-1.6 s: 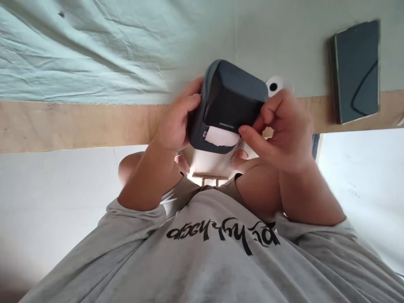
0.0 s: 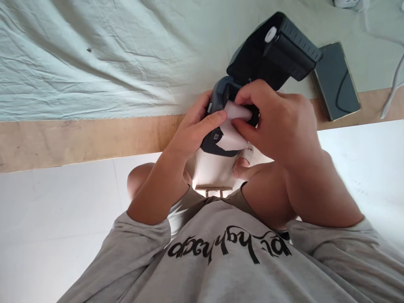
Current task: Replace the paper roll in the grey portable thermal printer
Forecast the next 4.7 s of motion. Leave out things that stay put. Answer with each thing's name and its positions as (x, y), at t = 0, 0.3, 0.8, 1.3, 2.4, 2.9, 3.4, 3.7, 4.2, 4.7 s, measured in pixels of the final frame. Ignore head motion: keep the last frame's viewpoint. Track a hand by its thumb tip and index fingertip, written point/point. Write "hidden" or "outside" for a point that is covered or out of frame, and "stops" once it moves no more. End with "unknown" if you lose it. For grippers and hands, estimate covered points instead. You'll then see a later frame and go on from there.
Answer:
grey portable thermal printer: (226, 118) (230, 115) (231, 112) (233, 110) (232, 111) (232, 109) (229, 110) (228, 112) (231, 111) (234, 109)
thin paper roll with wide black core: (239, 112) (351, 91) (303, 82) (300, 83) stops
thick paper roll with narrow core: (270, 93) (270, 93) (270, 93) (270, 93) (273, 106) (268, 108) (256, 99) (237, 101) (234, 119) (232, 135)
left hand: (226, 109)/(230, 92) (222, 107)/(229, 95) (221, 108)/(227, 94) (221, 107)/(227, 96) (222, 107)/(228, 98) (221, 105)/(226, 97) (222, 105)/(226, 96) (221, 106)/(226, 96) (226, 129)/(224, 85) (226, 134)/(222, 87)
right hand: (241, 123)/(243, 107) (331, 95)/(360, 47) (289, 97)/(310, 67) (280, 114)/(300, 86) (266, 124)/(272, 87) (255, 123)/(261, 98) (260, 113)/(265, 91) (249, 111)/(246, 108) (271, 111)/(295, 69) (251, 121)/(258, 77)

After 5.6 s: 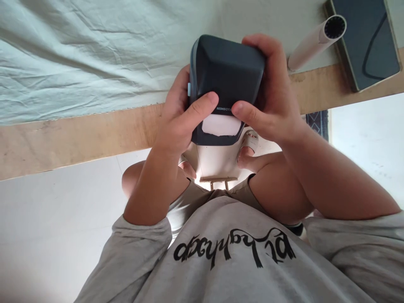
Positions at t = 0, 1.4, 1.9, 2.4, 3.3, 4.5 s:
thick paper roll with narrow core: (221, 125) (218, 118) (221, 113) (228, 84) (330, 46) (280, 71)
left hand: (214, 93)/(219, 72) (178, 58)/(214, 80) (187, 57)/(229, 68) (213, 73)/(236, 76) (210, 71)/(228, 75) (212, 76)/(227, 77)

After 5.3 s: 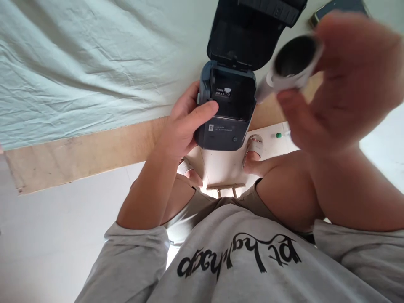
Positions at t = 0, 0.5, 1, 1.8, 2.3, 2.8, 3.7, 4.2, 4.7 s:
grey portable thermal printer: (226, 103) (227, 105) (226, 105) (227, 103) (226, 95) (224, 96) (222, 103) (222, 105) (225, 105)
thin paper roll with wide black core: (294, 66) (227, 98) (230, 108) (225, 128) (225, 121) (222, 120) (229, 97) (267, 83) hidden
left hand: (217, 96)/(222, 87) (215, 97)/(221, 85) (225, 125)/(218, 75) (222, 97)/(223, 91) (196, 74)/(226, 72) (198, 82)/(213, 93) (211, 83)/(227, 87) (210, 86)/(222, 92) (210, 87)/(225, 90)
right hand: (286, 93)/(313, 32) (242, 108)/(240, 106) (275, 83)/(296, 17) (237, 111)/(260, 123) (242, 109)/(246, 124) (237, 121)/(250, 125) (243, 100)/(236, 86) (253, 113)/(259, 73) unknown

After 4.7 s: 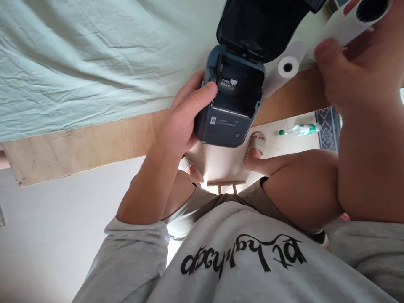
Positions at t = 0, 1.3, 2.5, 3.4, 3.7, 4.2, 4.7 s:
thick paper roll with narrow core: (283, 70) (280, 84) (291, 65) (234, 104) (235, 124) (227, 125) (229, 127)
left hand: (215, 74)/(231, 79) (216, 76)/(229, 77) (225, 87)/(226, 71) (230, 112)/(223, 56) (229, 113)/(223, 59) (226, 90)/(228, 79) (199, 68)/(226, 88)

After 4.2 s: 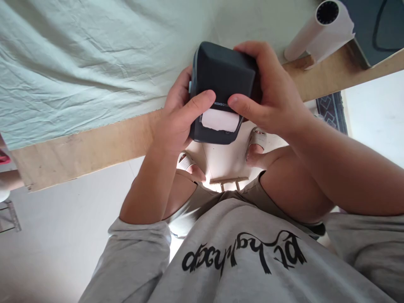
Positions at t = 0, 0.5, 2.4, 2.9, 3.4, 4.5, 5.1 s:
thin paper roll with wide black core: (316, 32) (316, 32) (316, 32) (316, 32) (314, 30) (245, 97) (242, 63)
thick paper roll with narrow core: (220, 120) (222, 122) (317, 47) (265, 63) stops
left hand: (214, 84)/(217, 73) (185, 64)/(213, 82) (204, 76)/(213, 63) (202, 75)/(213, 64) (203, 74)/(214, 64) (202, 74)/(218, 69) (203, 84)/(215, 63)
right hand: (229, 105)/(233, 57) (245, 102)/(240, 43) (290, 65)/(280, 53) (259, 87)/(271, 45) (293, 54)/(308, 10) (240, 122)/(239, 95) (244, 83)/(244, 71)

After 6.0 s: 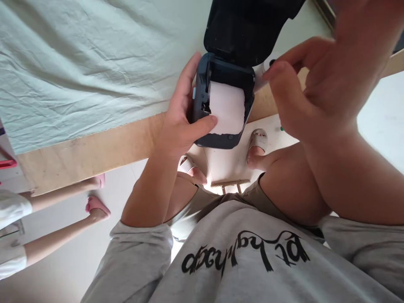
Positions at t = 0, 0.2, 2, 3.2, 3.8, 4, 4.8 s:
grey portable thermal printer: (222, 99) (224, 97) (220, 95) (225, 87) (221, 94) stops
thin paper roll with wide black core: (227, 103) (226, 123) (224, 120) (227, 98) (225, 88) (242, 86) (343, 14)
black smartphone: (328, 12) (328, 12) (349, 8) outside stops
left hand: (216, 124)/(207, 56) (215, 127)/(202, 57) (213, 92)/(215, 80) (175, 61)/(218, 69) (188, 72)/(217, 72) (190, 73)/(217, 72) (194, 71)/(222, 68)

